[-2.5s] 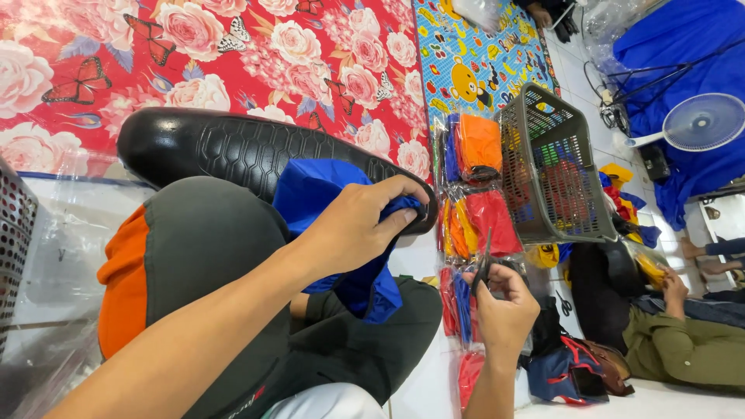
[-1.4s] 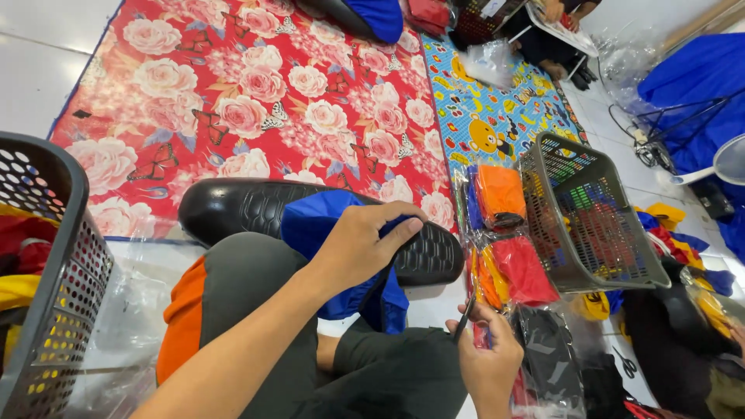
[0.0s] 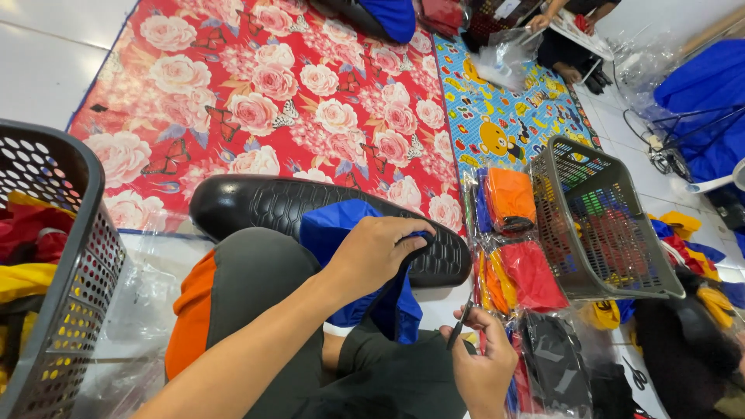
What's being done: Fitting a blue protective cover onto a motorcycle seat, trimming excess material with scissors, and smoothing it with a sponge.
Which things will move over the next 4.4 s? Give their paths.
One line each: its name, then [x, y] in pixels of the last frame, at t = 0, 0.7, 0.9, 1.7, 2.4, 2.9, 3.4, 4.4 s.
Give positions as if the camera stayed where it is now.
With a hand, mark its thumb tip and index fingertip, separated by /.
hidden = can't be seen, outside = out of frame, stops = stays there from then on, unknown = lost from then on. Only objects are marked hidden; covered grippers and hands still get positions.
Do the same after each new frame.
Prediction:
blue fabric seat cover: [347, 250] [345, 243] [347, 248] [354, 258] [336, 312] [323, 293] [340, 313] [335, 299]
black-handled scissors: [461, 322] [446, 324] [448, 326] [448, 324] [458, 271] [431, 272] [428, 279] [446, 285]
left hand: [420, 241]/[429, 229] [425, 240]/[425, 229] [425, 243]/[433, 231] [430, 233]/[437, 227] [396, 253]/[395, 249] [392, 253]/[387, 251] [385, 265]/[385, 269] [395, 265]/[403, 266]
right hand: [443, 330]/[463, 312] [427, 339]/[448, 317] [426, 340]/[450, 318] [425, 346]/[437, 321] [443, 287]/[439, 259] [394, 276]/[425, 254] [390, 271]/[430, 264] [403, 271]/[444, 265]

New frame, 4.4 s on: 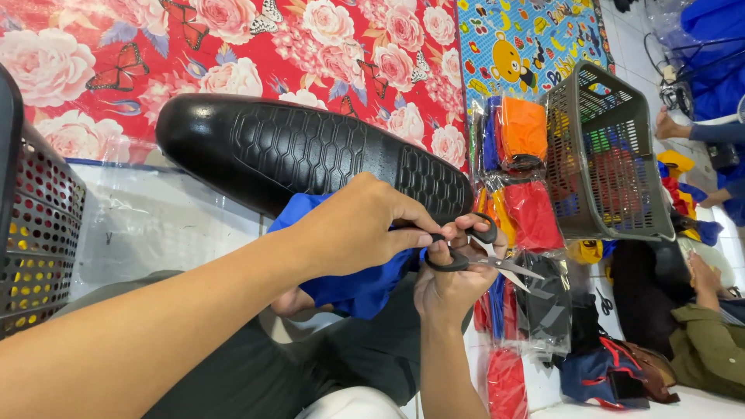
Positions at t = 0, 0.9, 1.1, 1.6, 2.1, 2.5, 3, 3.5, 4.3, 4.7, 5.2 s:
blue fabric seat cover: [347, 270] [332, 255] [309, 223] [291, 234] [293, 229] [290, 229] [298, 240] [326, 251] [322, 256] [319, 267] [330, 249]
black-handled scissors: [483, 258] [483, 248] [476, 240] [453, 255] [443, 256] [441, 255] [467, 264] [441, 257] [437, 259] [440, 262] [502, 287]
left hand: [425, 236]/[435, 237] [427, 247]/[442, 228] [428, 243]/[439, 225] [408, 246]/[421, 225] [403, 246]/[417, 224] [401, 247]/[411, 225] [393, 238]/[416, 222] [399, 243]/[420, 227] [397, 245]/[412, 233] [394, 247]/[409, 234] [394, 235]/[415, 219]
right hand: [430, 239]/[480, 231] [435, 239]/[469, 223] [433, 257]/[465, 220] [444, 276]/[475, 253] [441, 277]/[460, 256] [437, 276]/[456, 257] [449, 275]/[472, 262] [431, 278]/[457, 255] [430, 278]/[453, 260] [438, 278]/[456, 266] [495, 282]/[493, 286]

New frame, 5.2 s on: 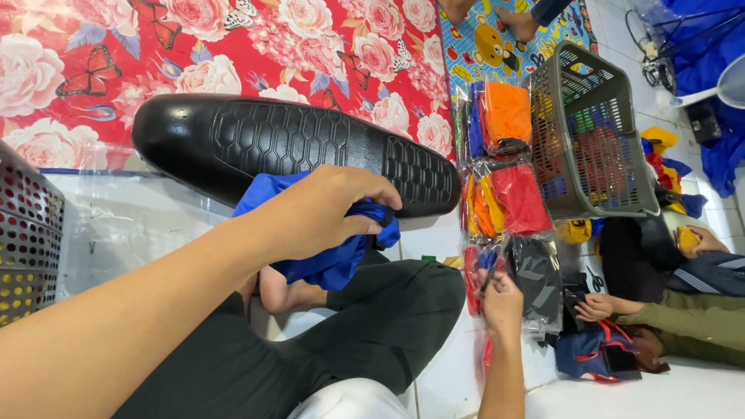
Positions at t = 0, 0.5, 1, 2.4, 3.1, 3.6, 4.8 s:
blue fabric seat cover: [314, 239] [320, 259] [330, 232] [336, 232] [338, 274] [341, 253] [357, 241]
black-handled scissors: [489, 275] [460, 347] [448, 358] hidden hidden hidden hidden
left hand: [379, 223]/[399, 206] [382, 210]/[393, 202] [369, 216]/[399, 201] [390, 178]/[427, 162] [393, 229]/[402, 221] [346, 143]/[348, 142] [395, 194]/[404, 205]
right hand: [482, 270]/[481, 274] [461, 342]/[459, 344] [448, 362]/[456, 369] [397, 231]/[402, 211] [411, 238]/[407, 226] [467, 247]/[452, 241] [460, 253]/[486, 204]

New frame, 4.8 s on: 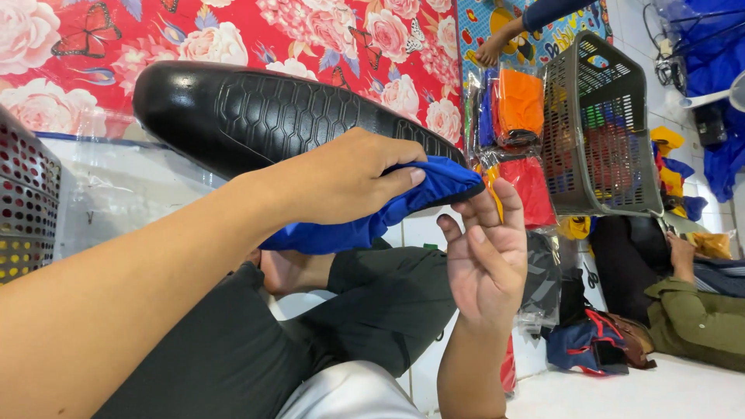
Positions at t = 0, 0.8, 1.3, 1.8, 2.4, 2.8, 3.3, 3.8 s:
blue fabric seat cover: [372, 215] [377, 252] [471, 245] [473, 226] [295, 192] [247, 188] [265, 186] [282, 157]
left hand: [413, 168]/[421, 181] [408, 185]/[426, 143] [348, 218]/[358, 217] [302, 239]/[303, 229] [170, 95]/[177, 98] [129, 80]/[133, 81] [145, 103]/[150, 105] [142, 98]/[142, 97]
right hand: [474, 231]/[502, 183] [492, 203]/[467, 181] unknown

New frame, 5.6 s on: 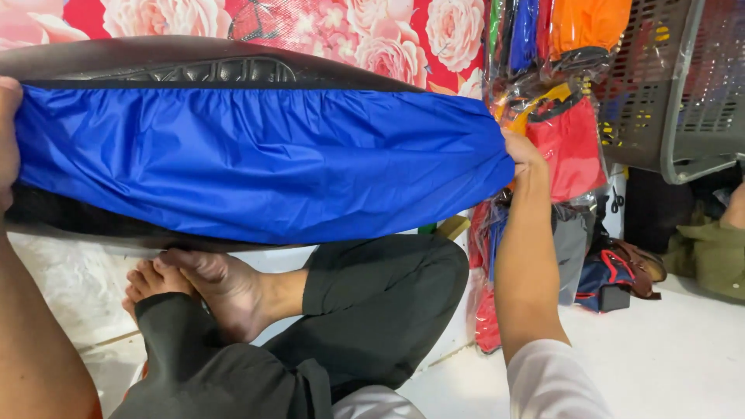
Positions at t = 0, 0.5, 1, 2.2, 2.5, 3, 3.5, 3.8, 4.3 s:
blue fabric seat cover: [262, 163] [269, 177] [264, 175] [237, 167] [278, 177] [267, 149] [277, 149] [278, 146] [284, 135]
yellow sponge: [453, 227] [453, 227] [453, 227] [444, 210] [451, 205] [305, 193] [462, 166] [485, 170] [134, 113]
right hand: [486, 134]/[477, 138] [493, 165]/[472, 162] [500, 152]/[478, 141] [443, 214]/[477, 214] [447, 226]/[452, 213] [297, 242]/[325, 208] [451, 188]/[463, 177] [474, 190]/[485, 181] [143, 147]/[93, 102]

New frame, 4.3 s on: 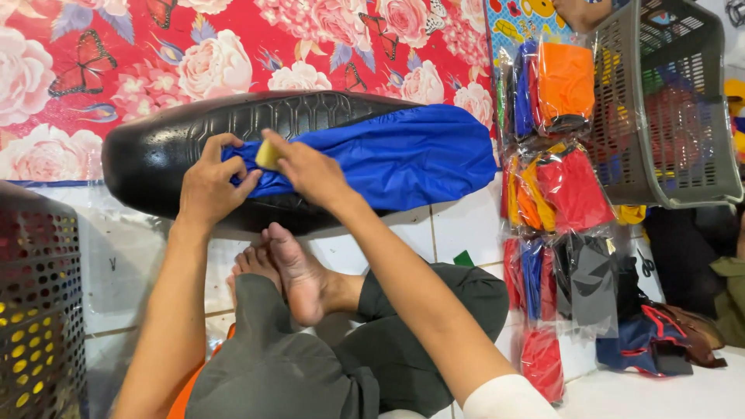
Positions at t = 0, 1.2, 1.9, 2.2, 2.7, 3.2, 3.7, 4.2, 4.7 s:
blue fabric seat cover: [372, 157] [363, 162] [359, 170] [366, 168] [373, 168] [391, 160] [383, 178] [381, 183] [364, 175]
yellow sponge: [270, 154] [472, 144] [378, 186] [504, 206] [517, 216] hidden hidden hidden [482, 243]
black motorcycle seat: [297, 161] [297, 161] [297, 161] [297, 161] [297, 161] [315, 163] [303, 168] [299, 172] [284, 171]
left hand: [255, 174]/[236, 181] [261, 171]/[255, 165] [232, 150]/[227, 151] [233, 151]/[228, 153] [246, 143]/[240, 142] [260, 127]/[254, 127] [261, 130]/[255, 131] [275, 184]/[273, 159] [244, 144]/[242, 145]
right hand: [286, 162]/[272, 132] [469, 149]/[475, 146] [391, 188]/[388, 168] [502, 209]/[508, 200] [512, 218]/[524, 212] [483, 215]/[480, 206] [481, 229]/[479, 220] [486, 236]/[483, 227] [480, 244]/[485, 236]

